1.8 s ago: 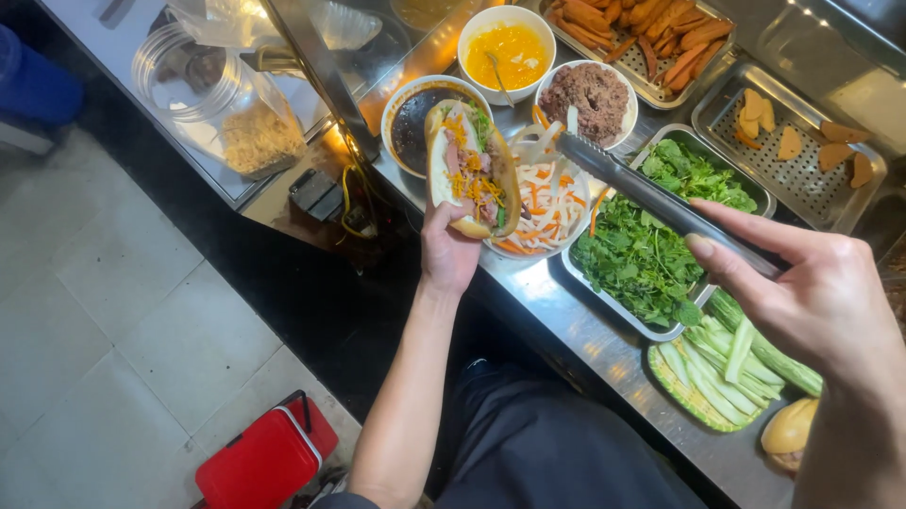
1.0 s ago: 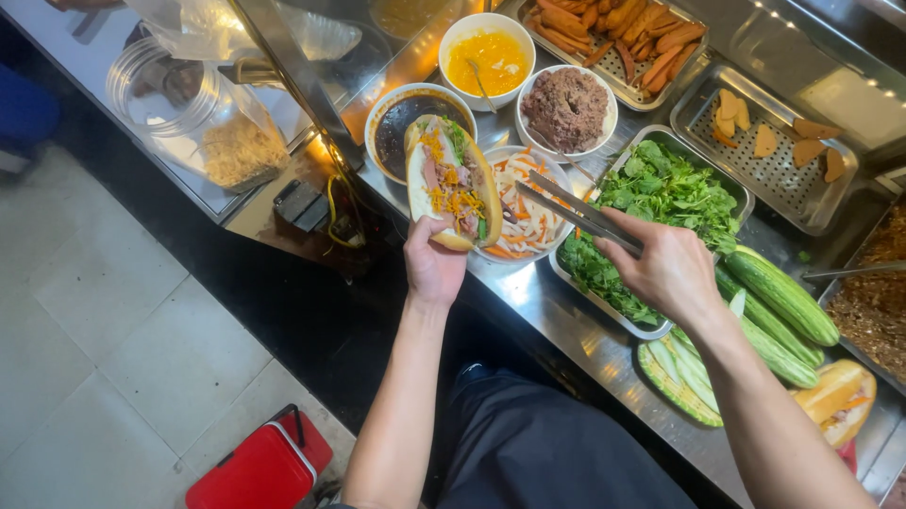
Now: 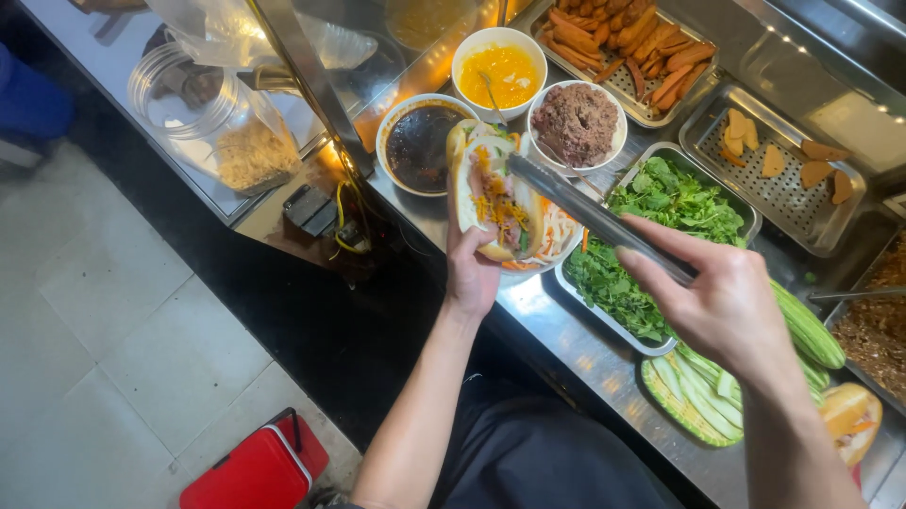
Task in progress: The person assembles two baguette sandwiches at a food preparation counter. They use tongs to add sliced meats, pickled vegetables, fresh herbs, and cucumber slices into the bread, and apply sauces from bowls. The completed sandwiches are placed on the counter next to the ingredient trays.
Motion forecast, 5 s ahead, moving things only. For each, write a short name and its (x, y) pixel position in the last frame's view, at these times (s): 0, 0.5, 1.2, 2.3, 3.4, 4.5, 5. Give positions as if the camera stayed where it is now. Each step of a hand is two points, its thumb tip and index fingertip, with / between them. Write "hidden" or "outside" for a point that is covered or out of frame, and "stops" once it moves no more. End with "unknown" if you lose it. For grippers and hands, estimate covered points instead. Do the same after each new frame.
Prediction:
open baguette sandwich with meat and greens: (494, 191) (502, 182) (514, 184) (538, 183) (529, 179) (743, 213) (775, 236)
metal tongs: (597, 219) (609, 233) (600, 214) (569, 207) (641, 271) (651, 282) (651, 282)
bunch of pickled radish and carrot strips: (494, 153) (498, 171) (511, 180) (533, 176) (526, 167) (750, 201) (778, 224)
left hand: (491, 230)/(466, 162) (497, 223)/(471, 160) (516, 232)/(482, 167) (541, 241)/(522, 182) (466, 186)/(504, 155) (699, 180)/(742, 178) (710, 199)/(771, 201)
right hand: (620, 261)/(620, 223) (632, 278)/(631, 236) (620, 269)/(635, 219) (597, 275)/(618, 228) (644, 303)/(670, 277) (775, 304)/(842, 264) (726, 304)/(871, 260)

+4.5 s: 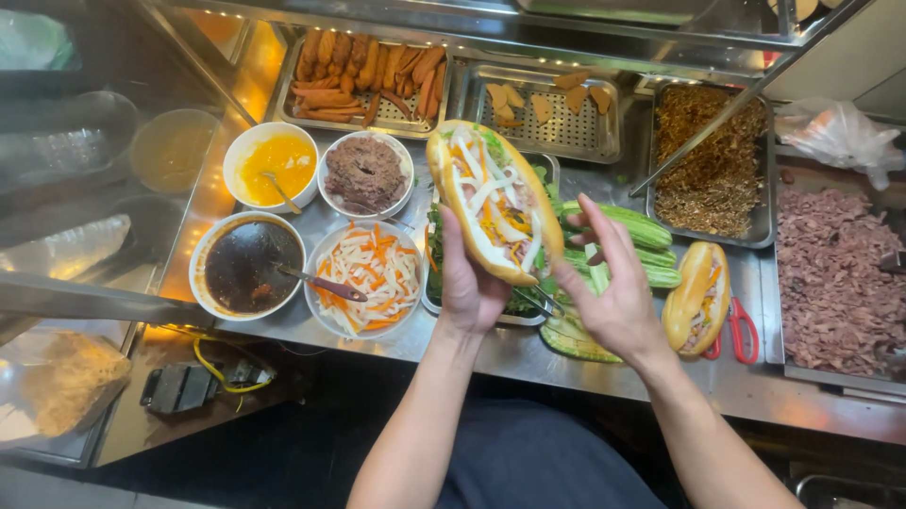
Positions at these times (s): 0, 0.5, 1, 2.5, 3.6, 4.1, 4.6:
open baguette sandwich with meat and greens: (493, 202) (519, 211) (573, 230) (763, 302) (784, 309) (807, 319) (805, 318)
bunch of pickled radish and carrot strips: (491, 191) (515, 201) (576, 223) hidden hidden hidden hidden
red-handled scissors: (733, 322) (733, 322) (733, 322) (733, 322) (733, 322) (723, 315) (708, 339)
left hand: (436, 203)/(482, 170) (455, 212)/(514, 176) (560, 220)/(564, 196) unknown
right hand: (552, 264)/(582, 200) (514, 290)/(583, 196) (579, 293)/(635, 232) (744, 335)/(777, 332) (775, 335)/(796, 336) (793, 348)/(810, 341) (797, 346)/(800, 341)

